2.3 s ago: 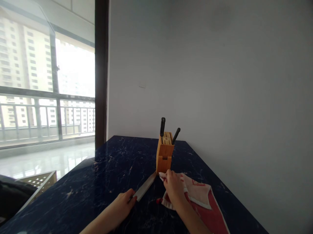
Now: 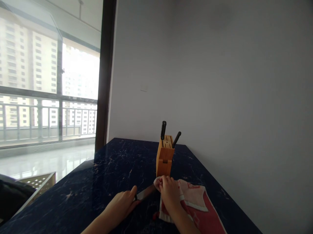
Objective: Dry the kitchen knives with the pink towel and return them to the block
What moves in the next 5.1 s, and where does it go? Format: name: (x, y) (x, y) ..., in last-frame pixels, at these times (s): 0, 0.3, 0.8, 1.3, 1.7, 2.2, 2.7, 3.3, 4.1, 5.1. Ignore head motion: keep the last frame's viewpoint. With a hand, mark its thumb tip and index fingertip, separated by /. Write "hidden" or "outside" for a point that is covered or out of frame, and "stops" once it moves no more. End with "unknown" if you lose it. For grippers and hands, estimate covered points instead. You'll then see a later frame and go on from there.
pink and white towel: (191, 203) (185, 206) (183, 204) (182, 205) (182, 205) (181, 205) (189, 206) (182, 204) stops
left hand: (138, 199)/(138, 191) (136, 200)/(138, 189) (133, 201)/(136, 197) (132, 202)/(135, 201) (135, 201)/(136, 202) (137, 202)/(137, 202) stops
right hand: (163, 183)/(161, 182) (152, 192)/(150, 188) (150, 192)/(145, 193) (146, 198)/(142, 196) (146, 196)/(143, 199) (146, 195)/(144, 199) (155, 190)/(152, 192) (150, 194)/(146, 198) stops

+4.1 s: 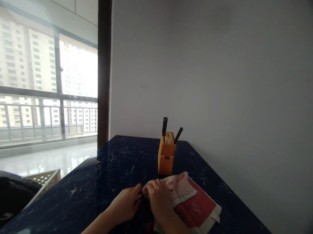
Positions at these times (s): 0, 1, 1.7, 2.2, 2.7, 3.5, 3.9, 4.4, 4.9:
black-handled kitchen knife: (141, 194) (142, 194) (145, 193) (146, 193) (146, 192) (141, 195) (142, 195) (145, 193) (148, 190)
pink and white towel: (184, 200) (185, 200) (186, 200) (189, 199) (190, 200) (186, 200) (187, 200) (187, 199) (200, 200)
right hand: (151, 189)/(146, 193) (152, 188)/(148, 192) (158, 188)/(153, 191) (159, 186)/(154, 190) (159, 185)/(155, 189) (152, 188)/(148, 192) (151, 187)/(148, 190) (156, 186)/(152, 188) (175, 176)/(173, 176)

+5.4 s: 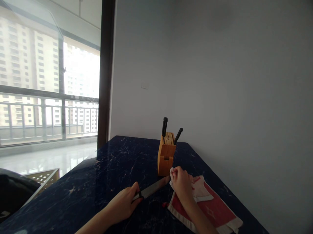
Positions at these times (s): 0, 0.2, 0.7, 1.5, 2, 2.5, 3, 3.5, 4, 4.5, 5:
right hand: (175, 172)/(174, 173) (174, 175)/(172, 176) (173, 178)/(171, 179) (174, 177)/(171, 178) (171, 177)/(169, 180) (165, 181)/(163, 184) (174, 176)/(174, 176) (173, 175)/(172, 178) (173, 175)/(171, 177) (171, 177)/(169, 178) (175, 175)/(173, 176)

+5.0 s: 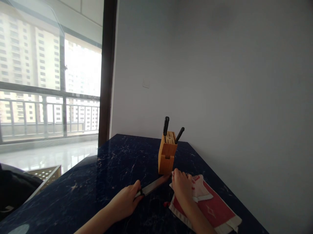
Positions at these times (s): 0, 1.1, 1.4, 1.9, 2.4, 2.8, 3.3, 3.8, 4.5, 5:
black-handled kitchen knife: (148, 189) (146, 190) (142, 192) stops
pink and white towel: (202, 201) (196, 199) (187, 198) stops
right hand: (176, 174)/(174, 174) (158, 183)/(156, 186) (150, 187)/(146, 190) (149, 188)/(146, 193) (149, 187)/(146, 192) (154, 187)/(151, 192) (151, 189)/(149, 196) (150, 187)/(148, 191) stops

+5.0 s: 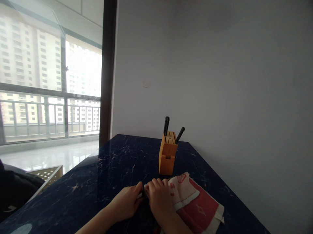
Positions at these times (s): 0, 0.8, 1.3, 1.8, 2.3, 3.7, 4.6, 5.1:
pink and white towel: (188, 201) (197, 201) (203, 202) (203, 202) (202, 202) (190, 201) (193, 201) (200, 202)
right hand: (150, 187)/(147, 191) (170, 178)/(167, 178) (176, 174)/(175, 176) (176, 177)/(172, 178) (172, 180)/(167, 182) (151, 188)/(147, 193) (166, 177)/(163, 178) (176, 172)/(175, 174)

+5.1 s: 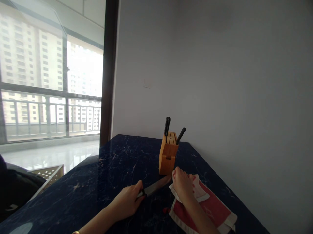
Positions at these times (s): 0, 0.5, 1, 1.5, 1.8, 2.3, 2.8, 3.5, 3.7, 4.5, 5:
pink and white towel: (200, 202) (198, 202) (190, 201) (190, 201) (190, 201) (189, 202) (189, 201) (188, 202) (189, 201) (189, 201) (196, 203)
right hand: (176, 172)/(175, 174) (167, 183)/(162, 185) (152, 191)/(148, 194) (152, 188)/(148, 192) (152, 188)/(149, 192) (151, 189)/(147, 192) (152, 189)/(147, 193) (152, 188)/(148, 192) (152, 188)/(148, 193) (152, 188)/(149, 192) (169, 175)/(166, 178)

